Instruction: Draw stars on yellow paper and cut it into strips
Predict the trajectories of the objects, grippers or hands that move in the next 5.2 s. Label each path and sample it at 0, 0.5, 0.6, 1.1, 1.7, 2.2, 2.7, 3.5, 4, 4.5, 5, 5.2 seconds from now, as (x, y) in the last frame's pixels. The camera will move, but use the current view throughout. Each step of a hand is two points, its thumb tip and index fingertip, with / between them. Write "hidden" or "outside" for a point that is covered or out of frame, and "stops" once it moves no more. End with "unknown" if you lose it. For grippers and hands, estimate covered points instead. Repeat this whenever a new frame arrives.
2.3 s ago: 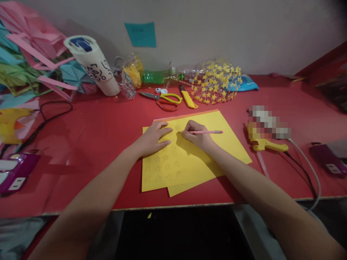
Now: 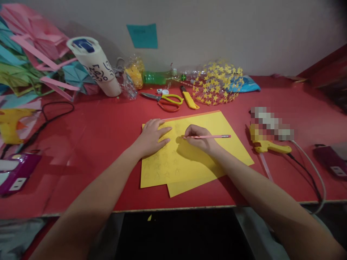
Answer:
pink pencil: (207, 137) (204, 136) (203, 137) (202, 136) (202, 136) (206, 135) (206, 134) (200, 138) (202, 138) (206, 137) (202, 140) (201, 141)

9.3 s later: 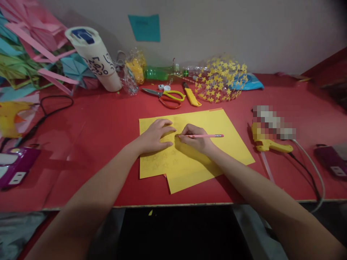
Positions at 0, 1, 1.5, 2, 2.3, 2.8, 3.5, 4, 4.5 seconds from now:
pink pencil: (201, 136) (204, 136) (204, 137) (202, 140) (202, 140) (213, 127) (204, 137) stops
right hand: (179, 136)/(184, 138) (185, 136)/(189, 137) (183, 137)/(188, 138) (181, 139)/(186, 140) (181, 140)/(185, 141) (188, 125)/(192, 131) (182, 141)/(186, 141) (181, 139)/(186, 140) (181, 137)/(186, 138)

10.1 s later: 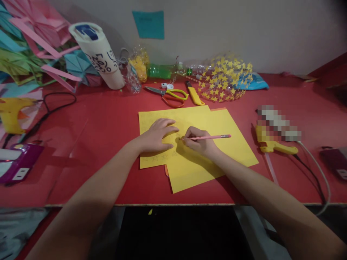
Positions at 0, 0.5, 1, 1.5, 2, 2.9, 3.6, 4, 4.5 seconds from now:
pink pencil: (207, 137) (209, 136) (210, 135) (208, 138) (205, 140) (209, 138) (207, 143) (206, 143) (216, 125)
right hand: (184, 139)/(188, 141) (187, 142)/(191, 142) (188, 143)/(191, 143) (185, 143)/(188, 143) (182, 143)/(186, 144) (187, 141)/(191, 142) (184, 146)/(188, 147) (184, 147)/(187, 148) (190, 131)/(193, 132)

